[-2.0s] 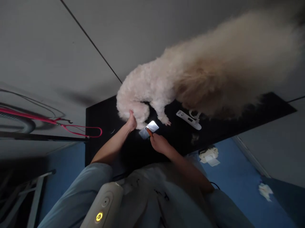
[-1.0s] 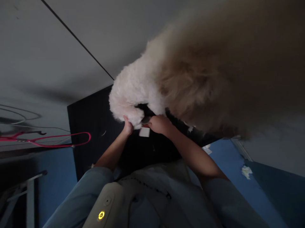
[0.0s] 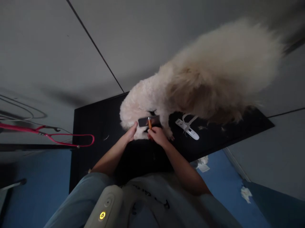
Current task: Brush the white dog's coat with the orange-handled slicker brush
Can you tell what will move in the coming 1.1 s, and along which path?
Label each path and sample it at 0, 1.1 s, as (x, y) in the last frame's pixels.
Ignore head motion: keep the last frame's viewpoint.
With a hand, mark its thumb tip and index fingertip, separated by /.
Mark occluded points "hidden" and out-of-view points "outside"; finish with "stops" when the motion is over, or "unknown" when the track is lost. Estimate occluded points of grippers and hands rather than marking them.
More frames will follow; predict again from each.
orange-handled slicker brush: (149, 123) (146, 158)
small white dog: (160, 92) (167, 94)
left hand: (137, 122)/(145, 126) (137, 126)/(147, 132)
right hand: (147, 137)/(148, 141) (148, 168)/(147, 164)

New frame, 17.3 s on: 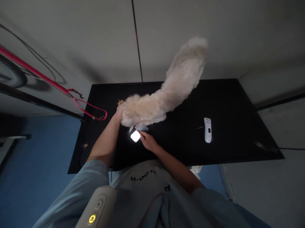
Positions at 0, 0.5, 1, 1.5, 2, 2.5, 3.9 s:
orange-handled slicker brush: (137, 134) (131, 118) (131, 129) (126, 114) (123, 127) (105, 109) (110, 155)
small white dog: hidden hidden (148, 94) (147, 90) (148, 90) (147, 82) (124, 108)
right hand: (141, 135)/(137, 128) (135, 130)/(134, 126) (132, 130)/(134, 130) (129, 127)/(128, 131) (125, 133)/(128, 142) (116, 129)/(119, 136) (124, 154)/(125, 153)

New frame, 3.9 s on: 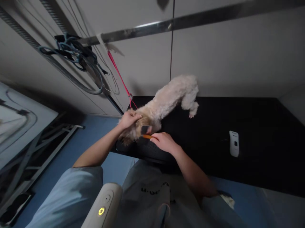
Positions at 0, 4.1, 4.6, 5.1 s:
orange-handled slicker brush: (146, 134) (144, 126) (158, 131) (145, 136)
right hand: (155, 135)/(155, 137) (150, 127)/(152, 130) (156, 136)/(156, 140) (150, 144)/(150, 148)

